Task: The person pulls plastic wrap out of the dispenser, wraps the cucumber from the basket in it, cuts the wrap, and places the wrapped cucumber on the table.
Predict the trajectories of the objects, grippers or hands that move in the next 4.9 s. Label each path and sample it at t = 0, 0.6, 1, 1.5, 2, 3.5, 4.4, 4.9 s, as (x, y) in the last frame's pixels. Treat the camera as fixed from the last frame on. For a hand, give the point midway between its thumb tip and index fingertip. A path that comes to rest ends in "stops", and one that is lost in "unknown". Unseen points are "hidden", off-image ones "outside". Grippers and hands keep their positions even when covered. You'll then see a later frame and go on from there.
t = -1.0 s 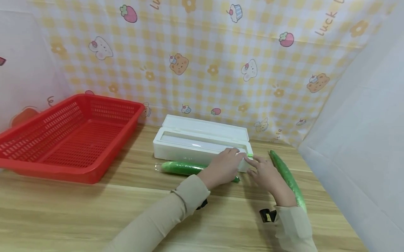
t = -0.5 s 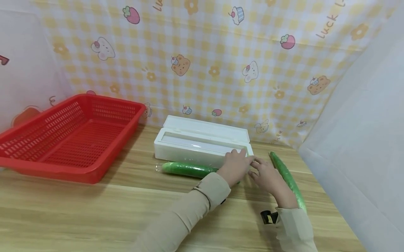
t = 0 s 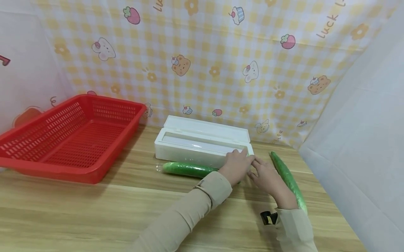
left hand: (249, 165) (247, 165) (246, 163) (244, 163) (234, 160) (208, 154) (202, 153) (200, 152)

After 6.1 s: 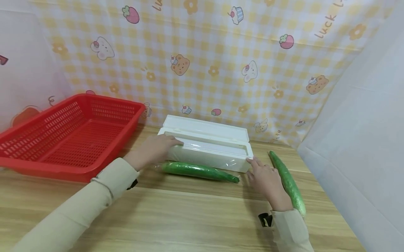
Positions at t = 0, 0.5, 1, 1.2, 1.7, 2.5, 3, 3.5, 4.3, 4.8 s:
plastic-wrapped cucumber: (199, 172) (199, 172) (199, 172) (199, 172) (199, 172) (200, 172) (199, 176) (200, 181) (201, 192) (201, 195)
left hand: (175, 151) (166, 149) (155, 144) (152, 144) (161, 152) (185, 167) (183, 173) (187, 178) (186, 194) (185, 198)
right hand: (246, 166) (247, 166) (247, 166) (247, 167) (246, 167) (245, 165) (217, 181) (217, 186) (218, 200) (218, 205)

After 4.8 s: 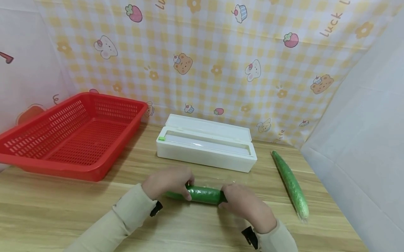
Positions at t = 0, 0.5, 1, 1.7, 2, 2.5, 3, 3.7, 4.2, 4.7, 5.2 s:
plastic-wrapped cucumber: (203, 195) (202, 194) (202, 192) (203, 187) (204, 185) (204, 184) (206, 183) (222, 156) (237, 168) (236, 177) (239, 172)
left hand: (187, 198) (188, 196) (189, 189) (193, 187) (192, 188) (191, 188) (196, 183) (211, 167) (221, 173) (216, 180) (216, 176)
right hand: (220, 205) (211, 199) (209, 197) (212, 187) (212, 186) (216, 190) (219, 183) (249, 147) (251, 152) (280, 159) (290, 155)

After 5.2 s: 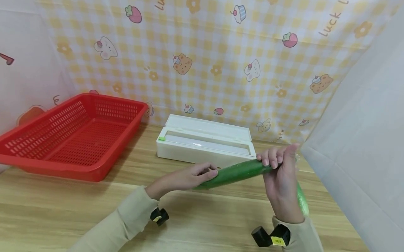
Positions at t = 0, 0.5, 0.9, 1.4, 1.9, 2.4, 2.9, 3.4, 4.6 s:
plastic-wrapped cucumber: (239, 172) (248, 170) (252, 172) (250, 161) (237, 153) (234, 150) (231, 152) (229, 150) (220, 154)
left hand: (216, 176) (212, 186) (210, 191) (199, 169) (189, 155) (193, 161) (193, 153) (182, 142) (168, 143)
right hand: (290, 154) (310, 155) (322, 161) (308, 149) (291, 148) (293, 146) (284, 144) (276, 151) (264, 156)

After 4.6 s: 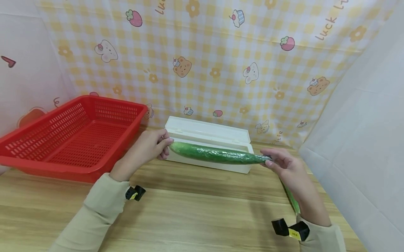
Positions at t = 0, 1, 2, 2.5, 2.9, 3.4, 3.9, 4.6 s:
plastic-wrapped cucumber: (219, 155) (217, 146) (225, 162) (231, 159) (234, 145) (238, 150) (253, 147) (273, 179)
left hand: (168, 144) (165, 135) (190, 168) (205, 172) (214, 170) (217, 166) (199, 157) (183, 149)
right hand: (262, 157) (263, 153) (271, 150) (274, 142) (236, 158) (233, 158) (252, 152) (274, 170)

